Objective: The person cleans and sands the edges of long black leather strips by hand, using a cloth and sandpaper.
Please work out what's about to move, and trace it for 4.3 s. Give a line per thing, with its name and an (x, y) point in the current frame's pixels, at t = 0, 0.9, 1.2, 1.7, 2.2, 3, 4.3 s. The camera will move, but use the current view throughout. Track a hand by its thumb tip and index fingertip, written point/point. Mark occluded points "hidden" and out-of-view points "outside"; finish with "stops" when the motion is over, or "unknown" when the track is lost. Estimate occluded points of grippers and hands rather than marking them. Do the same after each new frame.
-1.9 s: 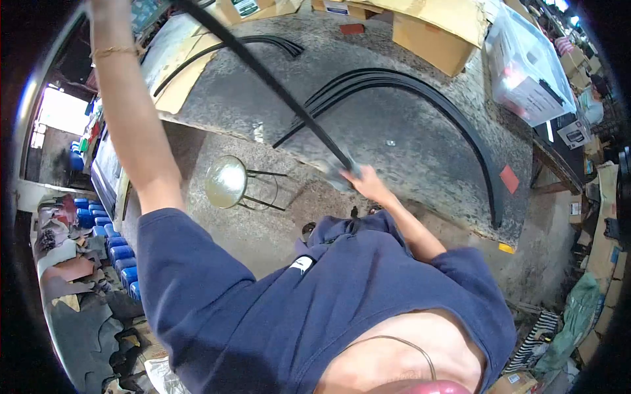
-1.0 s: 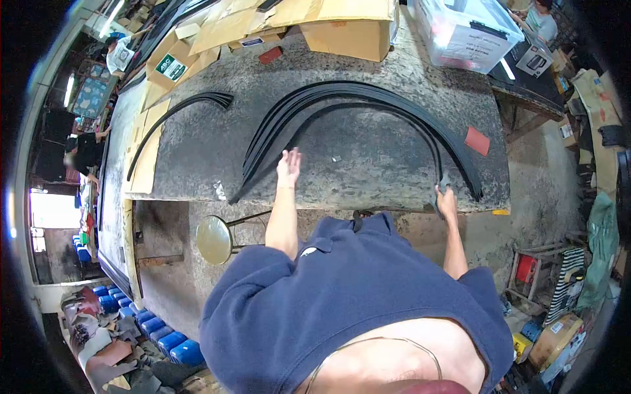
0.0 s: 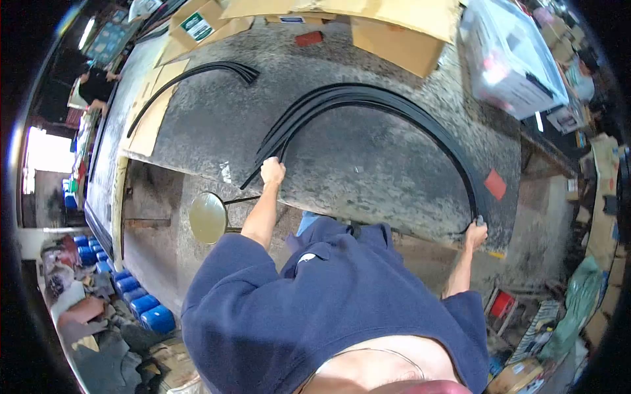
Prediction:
gray cloth: (479, 221) (328, 217) (275, 156) (227, 214) (220, 249) (198, 198) (136, 173)
long black leather strip: (365, 103) (332, 106) stops
long black leather strip: hidden (172, 76) (184, 109) (189, 149) (185, 193) (199, 235) (157, 213)
left hand: (281, 163)/(278, 163) (242, 86)/(240, 91) (228, 139)/(227, 141) (240, 223)/(239, 226) (230, 262)/(232, 263) (218, 305)/(226, 304) (185, 255)/(193, 256)
right hand: (475, 219)/(481, 222) (332, 202)/(341, 201) (281, 139)/(278, 143) (230, 213)/(232, 217) (223, 246)/(225, 250) (189, 187)/(193, 195) (127, 165)/(134, 173)

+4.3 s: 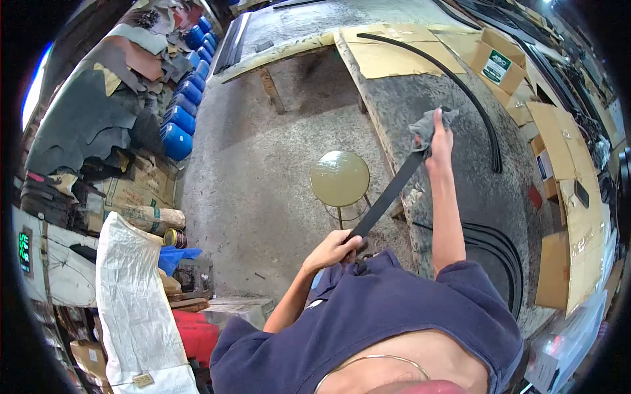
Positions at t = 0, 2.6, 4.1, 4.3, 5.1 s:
gray cloth: (429, 127) hidden hidden hidden (433, 378)
long black leather strip: (399, 182) hidden hidden hidden (509, 303)

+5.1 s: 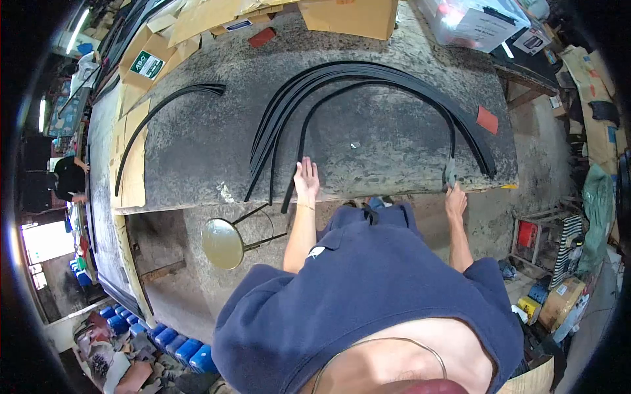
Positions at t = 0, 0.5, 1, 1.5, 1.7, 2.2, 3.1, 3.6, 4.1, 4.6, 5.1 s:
gray cloth: (451, 174) (455, 165) (497, 182) (459, 205) (459, 205) (459, 205) hidden hidden hidden hidden hidden
long black leather strip: (363, 84) (378, 79) (382, 87) hidden hidden hidden hidden hidden hidden hidden hidden
large bundle of black leather strips: (355, 69) (355, 69) (391, 73) (429, 80) (429, 80) (448, 83) (452, 85) (449, 85) (461, 88) stops
left hand: (298, 163)/(304, 158) (279, 164)/(267, 165) (266, 162)/(259, 166) (390, 134)/(385, 133) (448, 155)/(448, 150) (470, 162)/(481, 150) (480, 160)/(483, 157) (477, 162)/(482, 158) (481, 157)/(486, 152) (481, 163)/(489, 150) (482, 164)/(489, 150)
right hand: (449, 185)/(454, 188) (461, 168)/(466, 166) (535, 194)/(539, 191) (510, 199)/(510, 200) (483, 187)/(487, 189) (493, 181)/(492, 183) (491, 162)/(490, 159) (486, 164)/(487, 162) (502, 177)/(502, 175) (498, 179)/(498, 177) (495, 185)/(501, 174)

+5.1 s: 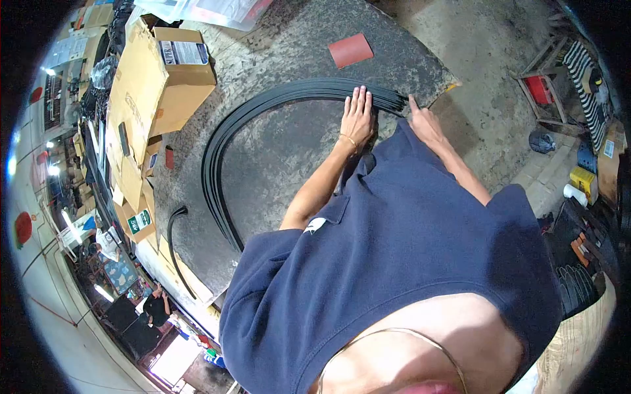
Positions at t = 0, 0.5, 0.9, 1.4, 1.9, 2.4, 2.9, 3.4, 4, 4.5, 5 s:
left hand: (374, 114)/(368, 93) (375, 107)/(367, 77) (370, 87)/(365, 66) (378, 89)/(362, 66) (375, 91)/(362, 66) (372, 89)/(361, 66) unknown
right hand: (413, 118)/(414, 96) (407, 110)/(413, 92) (403, 91)/(411, 86) (397, 98)/(411, 75) (396, 103)/(395, 87) (388, 94)/(393, 81) (389, 91)/(393, 83) (393, 89)/(392, 83) (383, 97)/(379, 88) (391, 88)/(388, 81) (391, 90)/(391, 82)

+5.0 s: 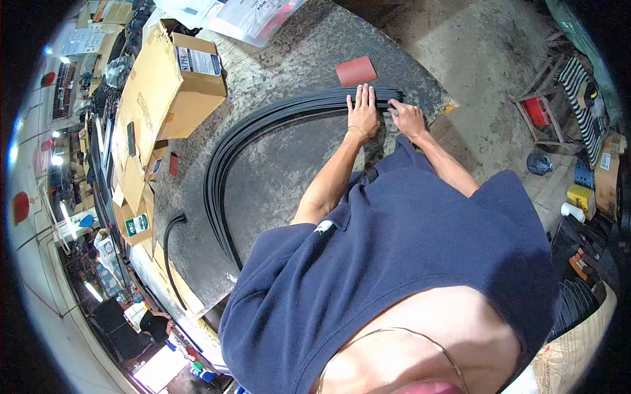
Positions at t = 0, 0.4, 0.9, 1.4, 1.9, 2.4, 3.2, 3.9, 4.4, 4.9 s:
left hand: (376, 111)/(370, 88) (372, 106)/(370, 85) (374, 107)/(370, 85) (377, 98)/(374, 84) (375, 87)/(376, 85) (375, 90)/(379, 88) (386, 89)/(387, 85) (388, 114)/(374, 83) (383, 112)/(372, 87) (385, 113)/(377, 87)
right hand: (392, 110)/(392, 102) (398, 109)/(403, 96) (395, 110)/(403, 90) (397, 108)/(403, 89) (397, 107)/(399, 94) (397, 107)/(399, 95) (399, 109)/(410, 87) (399, 111)/(403, 89) (401, 114)/(405, 93) (405, 116)/(408, 93)

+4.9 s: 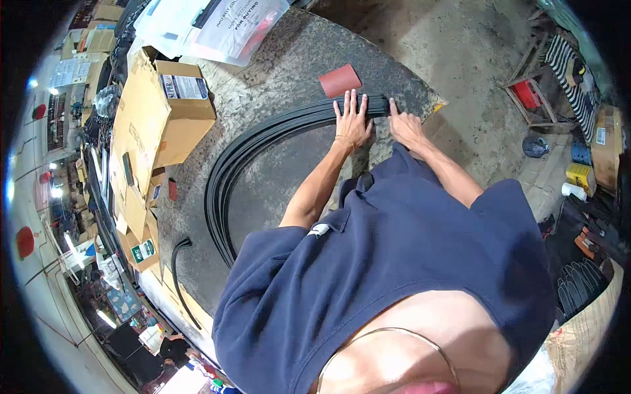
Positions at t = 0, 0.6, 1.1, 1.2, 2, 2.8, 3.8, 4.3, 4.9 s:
gray cloth: hidden hidden (410, 149) (410, 149) (410, 149) (304, 231) (301, 251) (294, 262) (291, 269)
large bundle of black leather strips: (247, 140) (249, 140) (240, 147) (212, 203) stops
left hand: (373, 121)/(363, 96) (377, 121)/(367, 96) (360, 119)/(347, 100) (350, 119)/(336, 101) (276, 144)/(262, 147) (260, 249)/(257, 243) (191, 245)/(192, 243) (193, 251)/(194, 251) (191, 252)/(194, 251)
right hand: (394, 121)/(394, 98) (393, 125)/(393, 100) (397, 122)/(398, 106) (402, 122)/(402, 108) (391, 127)/(392, 127) (277, 225)/(277, 227) (291, 259)/(291, 264) (276, 268)/(284, 270) (276, 279)/(282, 281)

